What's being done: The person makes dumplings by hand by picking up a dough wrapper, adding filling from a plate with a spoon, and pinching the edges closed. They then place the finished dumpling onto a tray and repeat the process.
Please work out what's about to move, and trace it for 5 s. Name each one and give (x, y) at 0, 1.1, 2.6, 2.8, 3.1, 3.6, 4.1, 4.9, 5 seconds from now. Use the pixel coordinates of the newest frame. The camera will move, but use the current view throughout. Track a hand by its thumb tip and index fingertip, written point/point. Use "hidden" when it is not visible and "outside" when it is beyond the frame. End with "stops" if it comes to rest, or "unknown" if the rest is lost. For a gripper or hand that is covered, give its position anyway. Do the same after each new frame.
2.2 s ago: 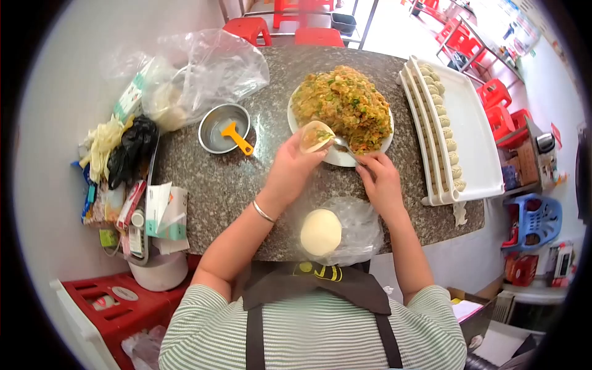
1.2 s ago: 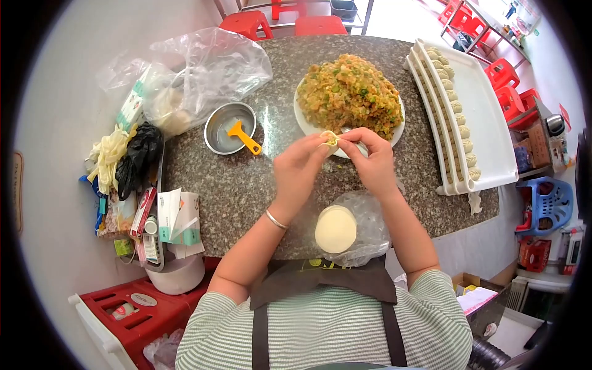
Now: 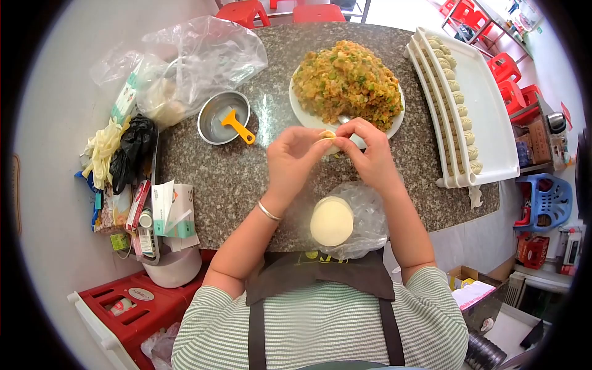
dough wrapper folded into a dumpling: (328, 140) (331, 143) (338, 148) (338, 150) (335, 151) (336, 152) (330, 152) (334, 147) (333, 154)
left hand: (324, 143)/(323, 132) (326, 147)/(327, 137) (326, 145)/(326, 138) (328, 149)/(331, 141) (328, 147)/(328, 140) (329, 150)/(331, 143) (325, 144)/(328, 139) (322, 141)/(338, 135) (321, 143)/(342, 139)
right hand: (340, 139)/(342, 134) (341, 139)/(343, 136) (341, 137)/(345, 136) (342, 138)/(345, 138) (337, 141)/(341, 138) (339, 143)/(340, 139) (337, 139)/(340, 136) (351, 130)/(346, 121) (351, 135)/(346, 131)

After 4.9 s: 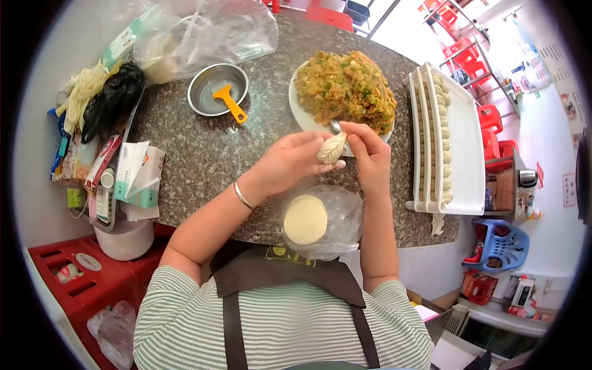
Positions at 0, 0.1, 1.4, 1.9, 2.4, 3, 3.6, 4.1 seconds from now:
metal spoon: (344, 140) (344, 140) (344, 140) (344, 140) (352, 151) (350, 163) (343, 162) (337, 168)
dough wrapper folded into a dumpling: (332, 148) (332, 154) (447, 110) stops
dough wrapper folded into a dumpling: hidden hidden (314, 224) (309, 222) (312, 223) (322, 161) (317, 156) (317, 156)
left hand: (320, 139)/(334, 138) (318, 141)/(337, 142) (311, 216)/(312, 204) (301, 210)/(302, 201) (311, 223)/(315, 214) (309, 147)/(325, 146) (306, 140)/(323, 134) (303, 143)/(319, 139)
right hand: (347, 136)/(344, 127) (347, 141)/(344, 136) (451, 115)/(454, 101) (387, 175)/(384, 157) (359, 173)/(362, 156) (361, 187)/(358, 173) (357, 181)/(353, 167) (350, 192)/(347, 177)

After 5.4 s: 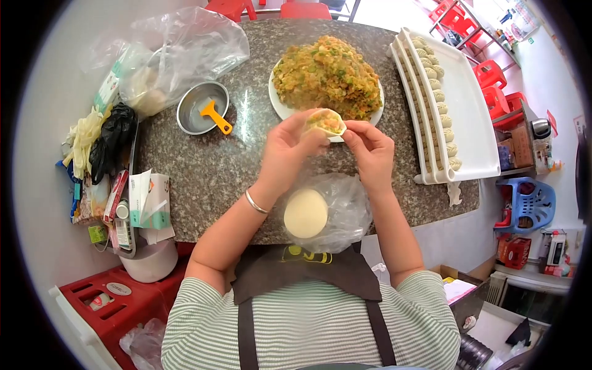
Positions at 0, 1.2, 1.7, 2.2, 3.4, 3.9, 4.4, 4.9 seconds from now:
dough wrapper folded into a dumpling: (326, 125) (322, 134) (327, 136) (329, 135) (328, 138) (327, 138) (324, 140) (328, 144)
left hand: (322, 133)/(322, 113) (317, 141)/(319, 131) (319, 145)/(325, 132) (319, 145)/(323, 134) (317, 142)/(319, 132) (317, 140)/(318, 128) (316, 143)/(318, 135) (319, 145)/(323, 137)

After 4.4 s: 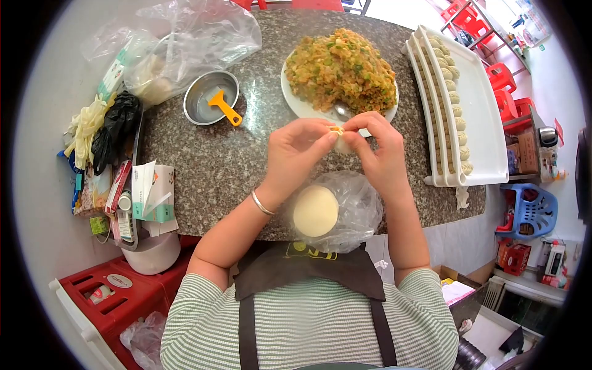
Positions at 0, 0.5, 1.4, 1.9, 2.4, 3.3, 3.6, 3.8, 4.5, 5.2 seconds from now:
metal spoon: (359, 130) (359, 130) (359, 130) (359, 130) (359, 130) (359, 130) (359, 130) (359, 130) (360, 133) (363, 142)
dough wrapper folded into a dumpling: (339, 138) (344, 142) (340, 143) (336, 140) (341, 139) (468, 86) (456, 84) stops
dough wrapper folded into a dumpling: hidden hidden hidden hidden hidden (324, 215) (324, 216) (324, 215) (317, 206) (321, 148)
left hand: (332, 140)/(334, 131) (334, 143)/(339, 134) (332, 141)/(335, 134) (329, 133)/(333, 129) (329, 130)/(341, 124) (327, 191)/(336, 174) (318, 203)/(318, 191) (317, 205)/(317, 194) (308, 198)/(308, 189) (303, 136)/(322, 134)
right hand: (348, 133)/(351, 129) (349, 132)/(351, 130) (343, 134)/(346, 131) (343, 126)/(346, 126) (352, 122)/(353, 124) (469, 93)/(472, 78) (463, 87)/(464, 72) (466, 90)/(465, 77) (367, 154)/(369, 137) (376, 166)/(373, 152)

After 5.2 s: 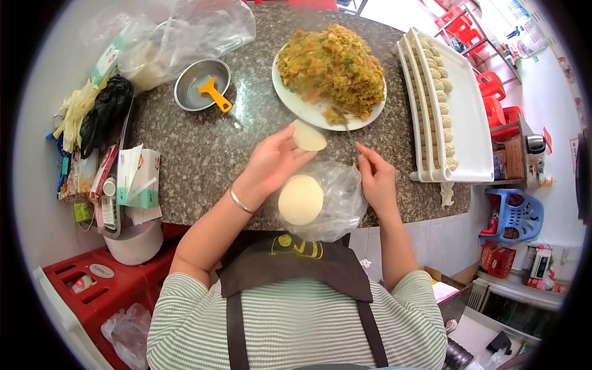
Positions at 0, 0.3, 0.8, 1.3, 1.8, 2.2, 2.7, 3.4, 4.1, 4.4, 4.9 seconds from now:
metal spoon: (350, 135) (333, 142) (332, 136) (325, 140) (342, 127) stops
dough wrapper folded into a dumpling: (308, 137) (309, 129) (305, 129) (299, 129) (300, 115) (302, 108) (302, 109) (304, 108) (326, 106) (323, 108) (312, 104)
left hand: (291, 124)/(310, 124) (292, 116)/(311, 112) (288, 117)/(305, 114) (283, 116)/(301, 112) (302, 127)/(303, 104) (293, 121)/(296, 102) (291, 121)/(293, 102) (295, 120)/(296, 102) (321, 119)/(317, 96) (314, 122)/(318, 109) (307, 113)/(310, 104)
right hand: (362, 158)/(359, 144) (350, 164)/(344, 150) (352, 157)/(344, 144) (346, 161)/(339, 146) (358, 138)/(356, 123) unknown

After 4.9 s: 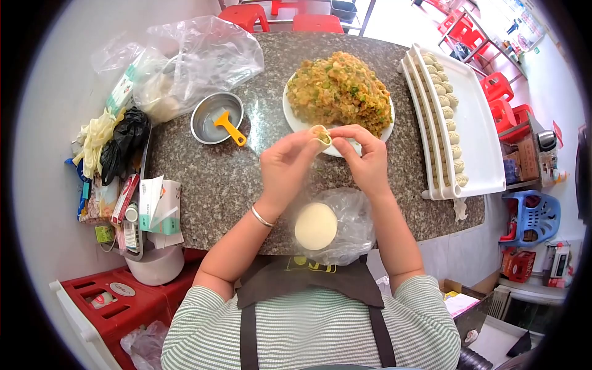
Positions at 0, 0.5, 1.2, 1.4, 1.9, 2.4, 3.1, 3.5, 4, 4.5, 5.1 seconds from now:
dough wrapper folded into a dumpling: (320, 138) (326, 146) (324, 146) (331, 149) (329, 148) (326, 151) (328, 150) (332, 154) (329, 155) (332, 155) (332, 159)
left hand: (317, 146)/(319, 137) (321, 153)/(322, 142) (320, 152)/(323, 140) (322, 155)/(326, 144) (320, 152)/(321, 140) (321, 152)/(322, 144) (320, 152)/(320, 141) (323, 156)/(326, 151) (324, 156)/(323, 143) (322, 155)/(324, 149) (321, 156)/(324, 149)

